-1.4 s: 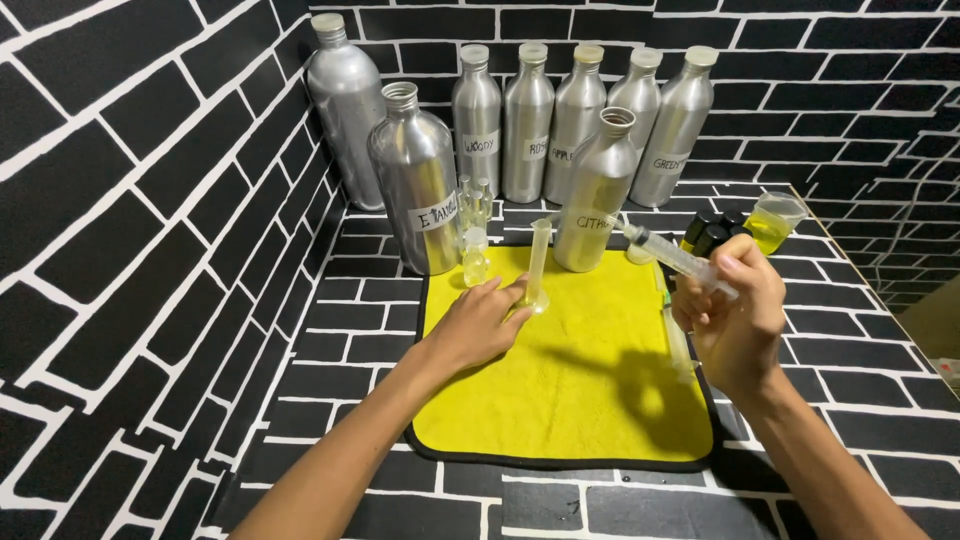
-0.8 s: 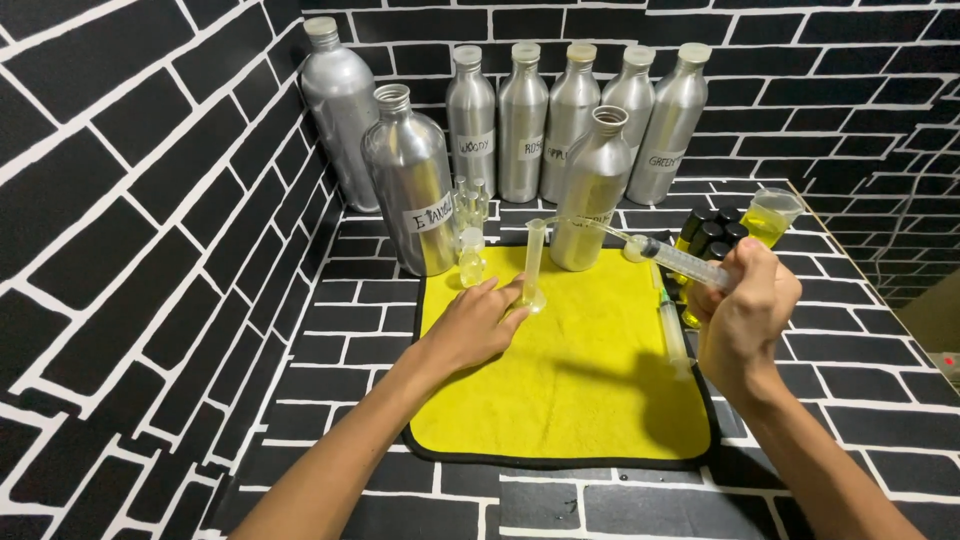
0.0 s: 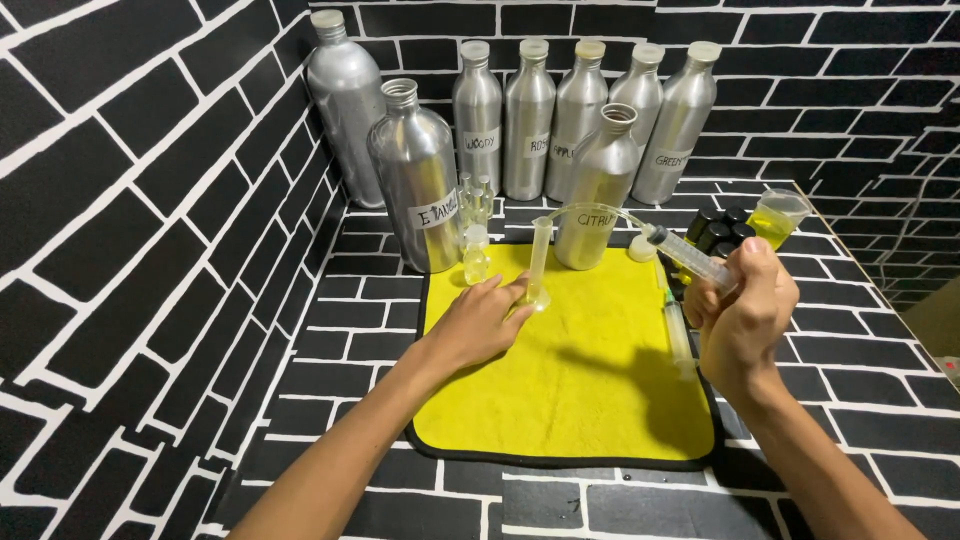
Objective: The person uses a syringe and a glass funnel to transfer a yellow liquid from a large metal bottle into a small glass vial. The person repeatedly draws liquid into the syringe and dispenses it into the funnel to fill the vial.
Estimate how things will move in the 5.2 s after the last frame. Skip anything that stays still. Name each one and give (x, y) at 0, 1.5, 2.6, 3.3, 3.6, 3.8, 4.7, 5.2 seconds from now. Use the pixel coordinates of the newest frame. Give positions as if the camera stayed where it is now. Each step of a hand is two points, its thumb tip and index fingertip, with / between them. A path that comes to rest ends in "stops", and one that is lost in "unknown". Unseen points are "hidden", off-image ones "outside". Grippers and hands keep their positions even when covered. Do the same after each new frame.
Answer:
clear plastic syringe with thin tube: (691, 258) (686, 242) (619, 285) (623, 328) stops
translucent graduated cylinder: (538, 262) (539, 264) (538, 263) (549, 274) (584, 298) (584, 303) (599, 293) (613, 275)
small glass vial with yellow liquid: (475, 266) (475, 266) (475, 266) (475, 266) (475, 266) (475, 266) (491, 266) (544, 301)
left hand: (532, 311)/(529, 282) (534, 310)/(529, 288) (535, 309)/(529, 290) (544, 312)/(532, 323) (568, 346)/(567, 336) (561, 351)/(571, 322) (506, 287)/(490, 257) (553, 322)/(541, 298)
right hand: (747, 247)/(735, 287) (699, 270)/(692, 228) (602, 307)/(614, 303) (600, 339)/(611, 317) (588, 321)/(587, 286) (579, 324)/(583, 307) (600, 315)/(601, 292) (620, 292)/(606, 260)

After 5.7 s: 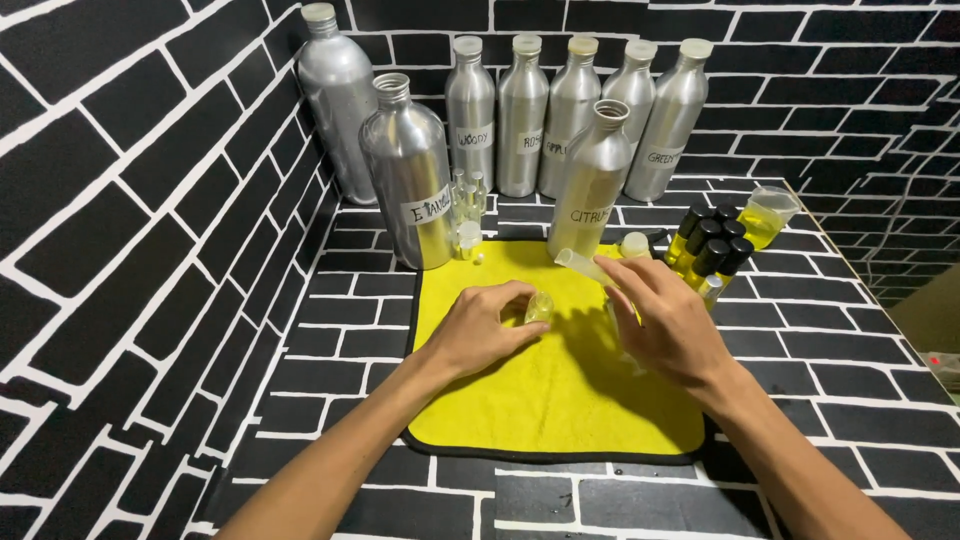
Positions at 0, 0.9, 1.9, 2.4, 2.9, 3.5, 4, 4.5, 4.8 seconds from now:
left hand: (550, 332)/(542, 302) (543, 320)/(539, 293) (544, 319)/(534, 314) (543, 320)/(540, 307) (544, 324)/(538, 305) (547, 325)/(529, 326) (550, 325)/(520, 331) (556, 337)/(530, 302) (544, 323)/(544, 301)
right hand: (612, 291)/(592, 260) (633, 298)/(591, 270) (646, 303)/(595, 267) (643, 300)/(595, 267) (646, 300)/(596, 266) (643, 301)/(594, 268) (646, 297)/(594, 263) (593, 297)/(594, 269) (581, 307)/(586, 279)

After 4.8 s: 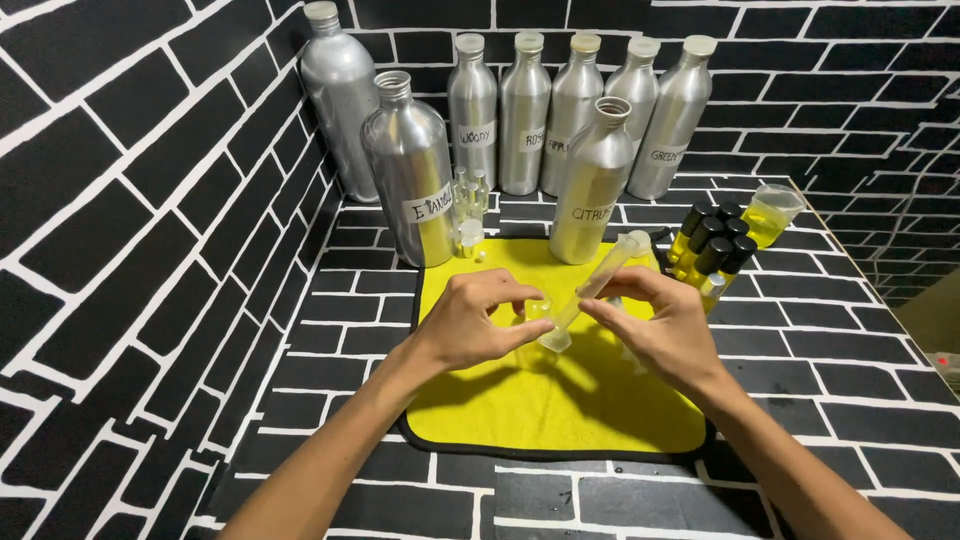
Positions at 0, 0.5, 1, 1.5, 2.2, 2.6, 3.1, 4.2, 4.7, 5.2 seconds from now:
clear plastic syringe with thin tube: (619, 321) (619, 321) hidden hidden hidden hidden hidden (623, 328) (598, 312) (589, 294)
translucent graduated cylinder: (591, 289) (529, 260) (451, 233) (451, 236) (451, 238) (451, 238) (451, 238) (527, 287) (531, 284) (531, 281)
small glass vial with yellow liquid: (537, 312) (537, 312) (537, 312) (537, 312) (537, 312) (501, 274) stops
left hand: (545, 322)/(546, 300) (523, 300)/(522, 288) (466, 260)/(455, 266) (466, 269)/(451, 274) (550, 326)/(530, 316) (513, 292)/(499, 291) (493, 297)/(474, 290) (520, 327)/(506, 341) (528, 323)/(497, 341) (529, 319)/(497, 338)
right hand: (583, 306)/(588, 278) (583, 312)/(577, 292) (573, 336)/(568, 325) (571, 343)/(567, 331) (571, 341)/(568, 328) (571, 346)/(566, 332) (566, 359)/(561, 345) (615, 354)/(609, 327) (608, 362)/(590, 341) (590, 342)/(578, 311)

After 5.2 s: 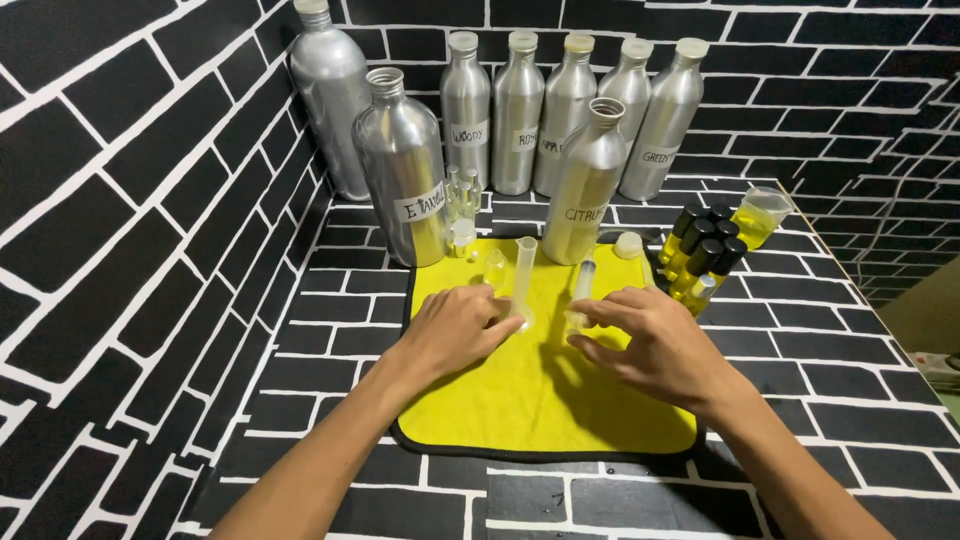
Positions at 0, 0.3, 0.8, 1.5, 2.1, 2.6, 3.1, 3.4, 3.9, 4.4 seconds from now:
clear plastic syringe with thin tube: (581, 294) (583, 288) (599, 245) (573, 260) (573, 262) (587, 265) (600, 260) (593, 265) (584, 223) (587, 200)
left hand: (520, 319)/(488, 338) (520, 319)/(490, 338) (521, 317)/(495, 331) (519, 313)/(509, 312) (521, 314)/(507, 318) (522, 315)/(506, 319) (521, 316)/(505, 321) (520, 315)/(508, 318) (516, 314)/(505, 313) (524, 315)/(508, 309)
right hand: (581, 342)/(569, 311) (581, 338)/(573, 303) (591, 307)/(583, 283) (571, 317)/(560, 306) (562, 323)/(562, 312) (570, 322)/(575, 314) (573, 334)/(587, 311) (569, 335)/(582, 312) (581, 289)/(576, 248) (571, 263)/(572, 220)

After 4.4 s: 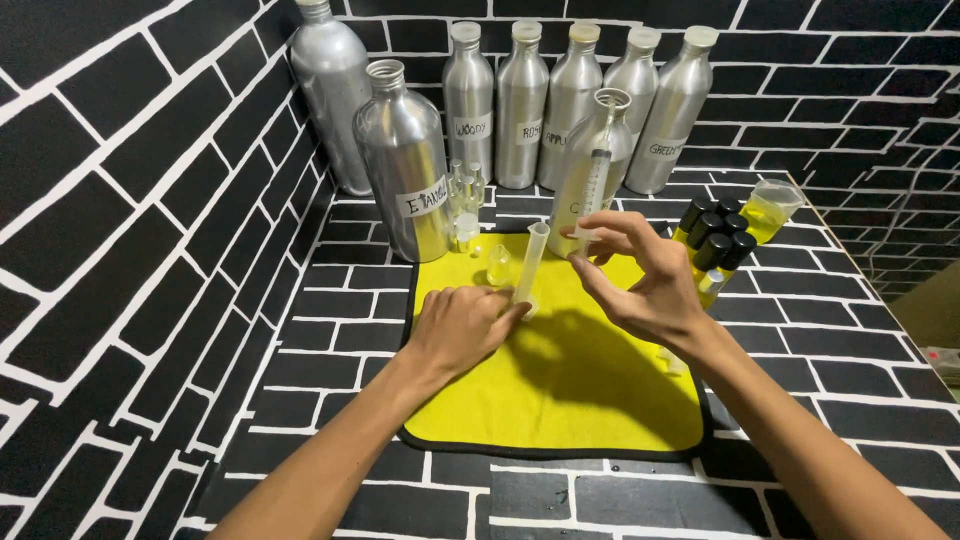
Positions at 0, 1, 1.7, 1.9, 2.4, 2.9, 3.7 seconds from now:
clear plastic syringe with thin tube: (593, 193) (607, 212) (601, 220) (603, 222) (600, 224) stops
left hand: (528, 310)/(511, 304) (566, 277)/(577, 277) (588, 271)/(593, 269) (586, 271)/(591, 271) (583, 271)/(586, 270) (584, 274)/(588, 274) (586, 285)/(598, 289)
right hand: (575, 257)/(577, 214) (608, 233)/(579, 226) (606, 250)/(578, 241) (627, 217)/(584, 193) (619, 209)/(593, 184) (617, 202)/(592, 186) (609, 205)/(590, 188)

